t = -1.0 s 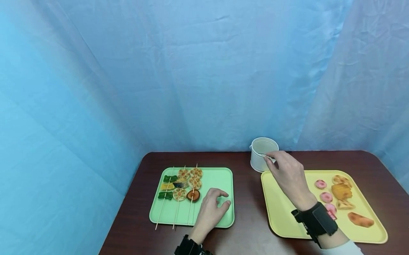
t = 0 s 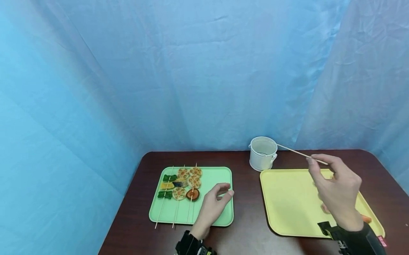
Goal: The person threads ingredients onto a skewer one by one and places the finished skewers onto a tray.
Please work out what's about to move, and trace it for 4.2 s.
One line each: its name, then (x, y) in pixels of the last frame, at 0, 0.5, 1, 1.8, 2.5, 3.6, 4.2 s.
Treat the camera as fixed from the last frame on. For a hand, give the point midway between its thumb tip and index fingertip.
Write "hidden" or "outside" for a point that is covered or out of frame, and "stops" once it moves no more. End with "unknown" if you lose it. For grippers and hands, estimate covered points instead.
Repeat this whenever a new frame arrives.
wooden skewer: (299, 153) (259, 169) (255, 183) (227, 182) (220, 181) (227, 182) (236, 190)
pink fish ball: (325, 208) (325, 208) (325, 208) (325, 208) (325, 208) (321, 198) (296, 186)
left hand: (232, 187) (235, 179) (242, 180) (233, 185) (225, 188) (226, 193) (232, 199)
right hand: (312, 159) (289, 177) (269, 187) (284, 187) (321, 195) (317, 194) (293, 183)

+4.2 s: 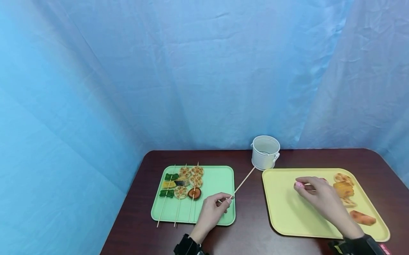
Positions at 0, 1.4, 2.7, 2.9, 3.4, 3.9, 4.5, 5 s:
wooden skewer: (238, 189) (251, 196) (253, 197) (254, 197) (254, 197) (255, 195) stops
pink fish ball: (299, 186) (283, 181) (275, 180) (273, 181) (266, 186) (260, 190) (255, 194) (253, 195)
left hand: (233, 198) (242, 202) (246, 206) (248, 205) (250, 204) stops
right hand: (296, 183) (283, 178) (276, 177) (274, 179) (267, 183) (261, 187) (257, 193) (265, 187)

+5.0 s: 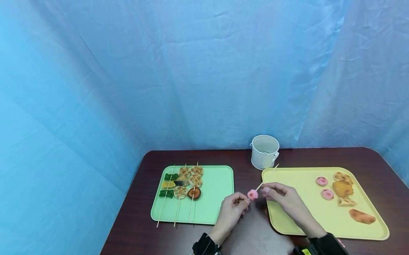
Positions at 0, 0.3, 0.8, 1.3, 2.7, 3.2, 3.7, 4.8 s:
wooden skewer: (254, 193) (252, 193) (248, 193) (246, 193) (245, 192) (245, 192) (244, 191) (248, 195)
pink fish ball: (252, 195) (250, 195) (246, 196) (244, 196) (242, 195) (242, 195) (241, 194) (246, 198)
pink fish ball: (327, 194) (327, 194) (327, 194) (327, 194) hidden (316, 186) (302, 185) (289, 179)
left hand: (251, 202) (248, 202) (244, 202) (242, 202) (240, 202) (240, 200) (240, 200) (243, 205)
right hand: (265, 187) (282, 181) (309, 179) (321, 182) unknown

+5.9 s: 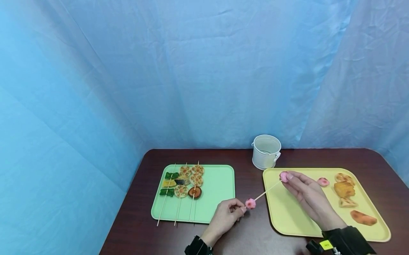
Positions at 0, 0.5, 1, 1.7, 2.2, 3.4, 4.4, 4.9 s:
wooden skewer: (254, 200) (255, 200) (257, 200) (257, 200) (258, 201) (261, 204) stops
pink fish ball: (251, 203) (251, 204) (253, 203) (254, 203) (255, 204) (259, 206) (262, 203) (262, 202)
pink fish ball: (284, 176) (283, 177) (281, 179) (279, 180) (280, 180) (278, 185) (272, 190) (270, 193)
left hand: (247, 210) (247, 210) (250, 210) (250, 209) (253, 210) (258, 211) (260, 209) (260, 208)
right hand: (288, 175) (285, 175) (283, 178) (281, 178) (282, 177) (277, 183) (273, 188) (272, 192)

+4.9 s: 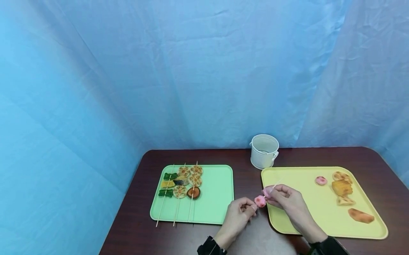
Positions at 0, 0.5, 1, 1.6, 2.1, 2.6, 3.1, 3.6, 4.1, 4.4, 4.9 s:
wooden skewer: (261, 200) (259, 199) (247, 197) (240, 195) (237, 194) (238, 195) (239, 194) (241, 197) (246, 199) (250, 201) (251, 203)
pink fish ball: (260, 201) (257, 200) (245, 198) (238, 197) (235, 195) (237, 196) (238, 196) (240, 198) (244, 200) (248, 203) (249, 205)
pink fish ball: (268, 192) (266, 191) (254, 188) (245, 187) (242, 186) (244, 186) (244, 186) (247, 188) (253, 190) (257, 193) (258, 196)
pink fish ball: (321, 181) (321, 181) hidden hidden hidden (308, 179) (301, 180) (291, 179) (286, 176) (284, 173) (283, 172)
left hand: (258, 208) (254, 208) (242, 205) (235, 204) (233, 203) (234, 204) (235, 203) (237, 205) (241, 208) (244, 210) (246, 212)
right hand: (270, 191) (267, 188) (305, 170) (320, 177) (320, 179) (305, 177) (298, 179) (288, 177) (286, 173) (285, 171) (283, 170)

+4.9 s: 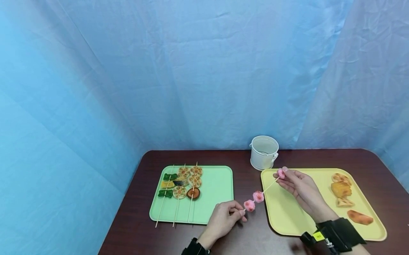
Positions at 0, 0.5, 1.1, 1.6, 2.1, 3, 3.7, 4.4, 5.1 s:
wooden skewer: (251, 204) (251, 204) (251, 204) (251, 203) (252, 202) (252, 203) (234, 195) (212, 194) (206, 194)
pink fish ball: (249, 205) (249, 205) (249, 205) (249, 204) (251, 204) (250, 204) (233, 197) (213, 191) (206, 191)
pink fish ball: (258, 197) (258, 196) (258, 196) (258, 195) (259, 194) (259, 195) (239, 187) (216, 180) (207, 182)
pink fish ball: (282, 173) (281, 173) (276, 177) (272, 181) (268, 184) (267, 186) (245, 177) (219, 171) (208, 173)
left hand: (245, 213) (245, 213) (245, 213) (245, 212) (246, 211) (246, 210) (231, 204) (213, 199) (206, 198)
right hand: (283, 171) (282, 171) (276, 174) (272, 177) (269, 182) (267, 185) (271, 181) stops

